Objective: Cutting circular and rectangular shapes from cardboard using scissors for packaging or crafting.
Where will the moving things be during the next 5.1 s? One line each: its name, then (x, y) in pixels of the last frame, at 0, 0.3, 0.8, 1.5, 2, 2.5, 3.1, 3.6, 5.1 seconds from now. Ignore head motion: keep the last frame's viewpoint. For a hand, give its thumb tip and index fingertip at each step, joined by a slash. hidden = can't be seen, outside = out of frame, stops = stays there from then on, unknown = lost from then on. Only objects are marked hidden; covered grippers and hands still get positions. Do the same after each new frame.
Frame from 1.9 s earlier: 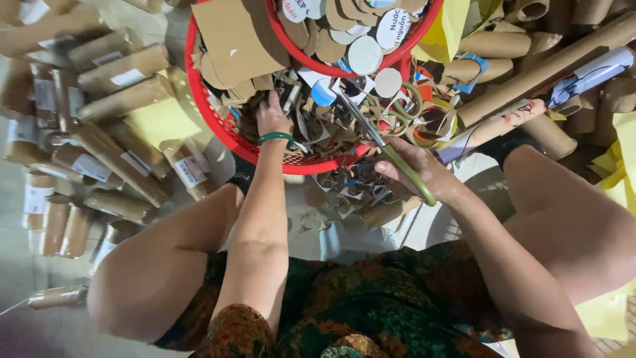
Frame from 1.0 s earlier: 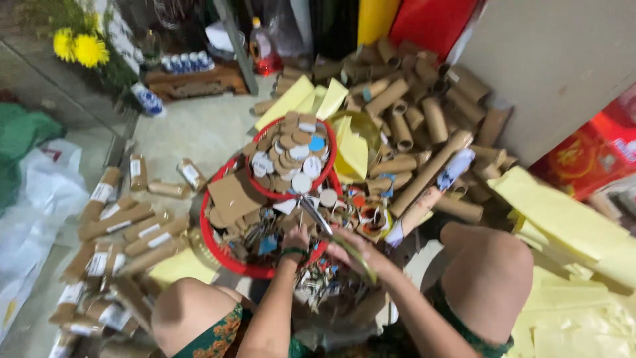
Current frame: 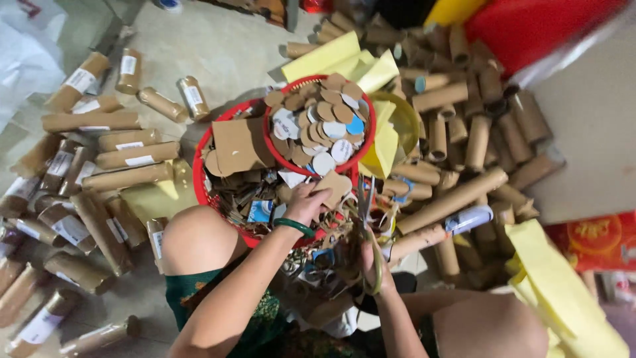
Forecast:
green-handled scissors: (366, 231) (359, 235) (365, 231) (373, 237) (371, 237) (372, 240) (372, 243) (364, 244) (364, 249)
brown cardboard piece: (333, 187) (338, 196) (341, 199) (341, 200) (336, 205) (342, 211) (336, 211) (332, 210) (335, 221)
left hand: (330, 192)/(333, 188) (338, 196)/(342, 190) (341, 198)/(343, 189) (345, 198)/(347, 189) (339, 201)/(340, 192) (347, 208)/(346, 194) (344, 208)/(339, 186) (343, 207)/(341, 196) (344, 219)/(342, 205)
right hand: (369, 238)/(361, 227) (349, 250)/(353, 219) (361, 246)/(354, 224) (377, 262)/(358, 230) (375, 259)/(359, 225) (377, 263)/(359, 230) (381, 270)/(359, 230) (367, 269)/(351, 239) (371, 273)/(351, 237)

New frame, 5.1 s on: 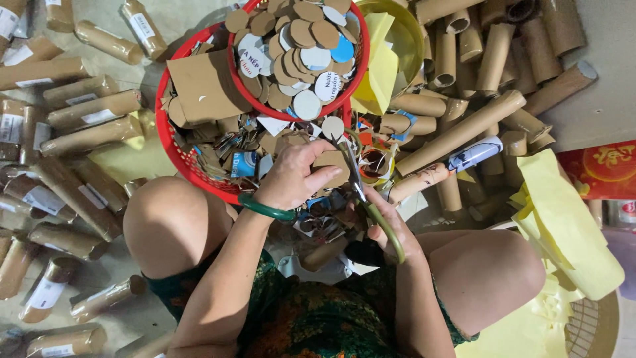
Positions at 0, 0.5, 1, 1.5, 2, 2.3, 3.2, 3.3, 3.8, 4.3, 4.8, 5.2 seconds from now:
green-handled scissors: (366, 202) (370, 198) (370, 196) (373, 186) (366, 175) (364, 177) (460, 204) (513, 222) (560, 333) outside outside outside
brown cardboard piece: (331, 167) (333, 161) (334, 168) (320, 151) (293, 84) hidden hidden hidden hidden hidden hidden hidden
brown cardboard piece: hidden hidden hidden hidden hidden hidden (429, 140) (489, 151) (570, 287) (564, 327) (563, 320) (569, 324)
left hand: (340, 168)/(336, 151) (338, 160)/(335, 146) (343, 168)/(338, 157) (322, 147)/(320, 143) (264, 131)/(265, 144) (278, 178)/(272, 170) (427, 133)/(425, 117) (491, 145)/(492, 129) (577, 284)/(580, 271) (573, 329)/(575, 316) (570, 328)/(584, 318) (568, 333)/(581, 321)
right hand: (375, 235)/(351, 185) (380, 227)/(350, 189) (384, 225)/(353, 188) (370, 201)/(359, 192) (359, 184)/(355, 175) (353, 187)/(353, 176) (465, 228)/(441, 182) (528, 256)/(487, 194) (572, 357)/(536, 305) outside/(526, 340) outside/(522, 335) outside/(534, 333)

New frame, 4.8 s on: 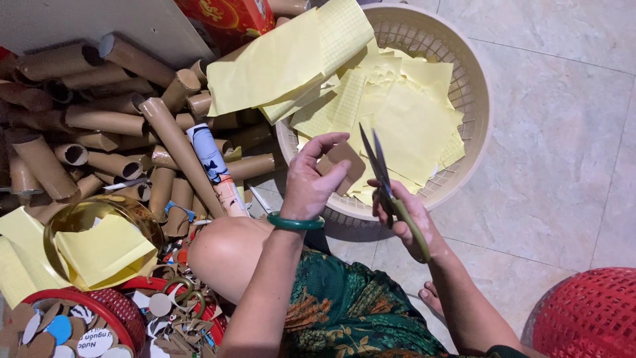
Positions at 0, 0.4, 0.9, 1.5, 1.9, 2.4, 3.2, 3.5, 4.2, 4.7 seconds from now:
green-handled scissors: (392, 199) (380, 197) (351, 209) (156, 335) (172, 327) (169, 344) (180, 347) (175, 343) (185, 335) (181, 323)
brown cardboard piece: (341, 166) (344, 164) (300, 181) (139, 323) (160, 341) (172, 341) outside outside outside (151, 342)
left hand: (349, 163)/(345, 137) (351, 170)/(343, 147) (298, 184)/(291, 165) (112, 353)/(103, 345) outside/(132, 354) outside/(148, 350) outside outside outside outside/(138, 357)
right hand: (395, 231)/(369, 184) (387, 236)/(363, 181) (353, 251)/(334, 197) outside/(154, 323) (185, 355)/(186, 322) outside/(177, 335) outside/(179, 340) outside/(173, 338) outside/(179, 333) (192, 345)/(190, 316)

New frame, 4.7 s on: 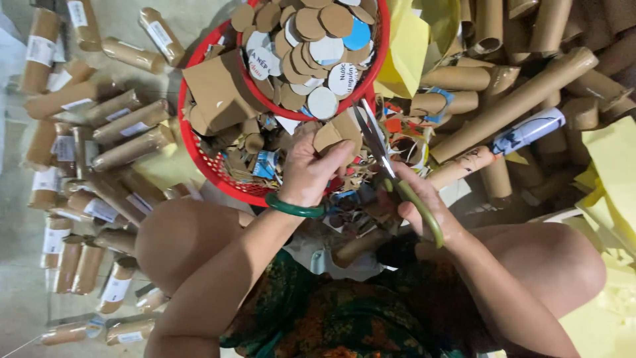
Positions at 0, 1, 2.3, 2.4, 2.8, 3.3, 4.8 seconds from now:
green-handled scissors: (394, 179) (391, 190) (393, 185) (395, 180) (391, 178) (384, 186) (373, 178)
brown cardboard piece: (338, 134) (345, 167) (314, 158) (301, 119) (324, 68) hidden hidden
left hand: (347, 146)/(348, 140) (353, 177)/(356, 168) (325, 172)/(322, 152) (307, 131)/(292, 106) (293, 130)/(294, 127) (318, 189)/(298, 163) (335, 158)/(335, 147)
right hand: (399, 212)/(380, 174) (399, 230)/(378, 180) (389, 216)/(386, 188) (388, 208)/(386, 183) (385, 201)/(387, 176) (375, 207)/(381, 176) (378, 208)/(364, 162)

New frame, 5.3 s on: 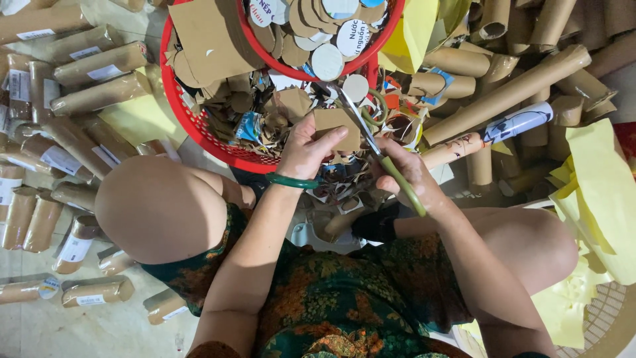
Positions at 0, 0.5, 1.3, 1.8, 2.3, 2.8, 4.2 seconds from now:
green-handled scissors: (380, 155) (378, 149) (397, 124) (384, 133) (378, 135) (376, 136) (379, 142)
brown cardboard piece: (337, 130) (332, 131) (329, 69) (342, 91) (336, 95) (325, 97) (324, 96)
left hand: (344, 131)/(345, 118) (336, 135)/(337, 116) (332, 80)/(334, 65) (343, 98)/(349, 85) (342, 94)/(347, 85) (332, 100)/(335, 89) (329, 98)/(330, 78)
right hand: (381, 188)/(367, 149) (382, 182)/(368, 150) (404, 163)/(375, 104) (383, 170)/(366, 110) (378, 167)/(362, 124) (381, 168)/(358, 128) (378, 168)/(362, 137)

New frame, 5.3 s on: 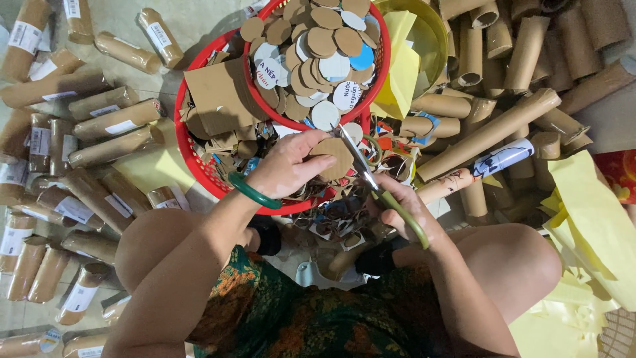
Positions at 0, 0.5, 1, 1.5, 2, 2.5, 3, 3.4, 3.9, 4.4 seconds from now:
green-handled scissors: (377, 190) (380, 189) (386, 187) (383, 186) (386, 206) (367, 218) (364, 213) (336, 177) (339, 167) (323, 130)
white-faced cardboard piece: hidden hidden hidden hidden hidden hidden hidden hidden (287, 143) (273, 112)
left hand: (333, 162)/(339, 144) (334, 161)/(334, 151) (324, 155)/(316, 152) (302, 114)/(297, 98) (264, 163)/(261, 160) (310, 168)/(289, 145) (341, 146)/(336, 130) (320, 147)/(318, 145) (281, 153)/(269, 120) (262, 115)/(241, 91)
right hand: (384, 218)/(359, 182) (392, 222)/(364, 187) (380, 220)/(380, 191) (386, 211)/(370, 188) (390, 216)/(370, 199) (363, 226)/(357, 223) (358, 226)/(353, 216) (330, 191)/(325, 185) (330, 185)/(326, 163) (311, 155)/(316, 120)

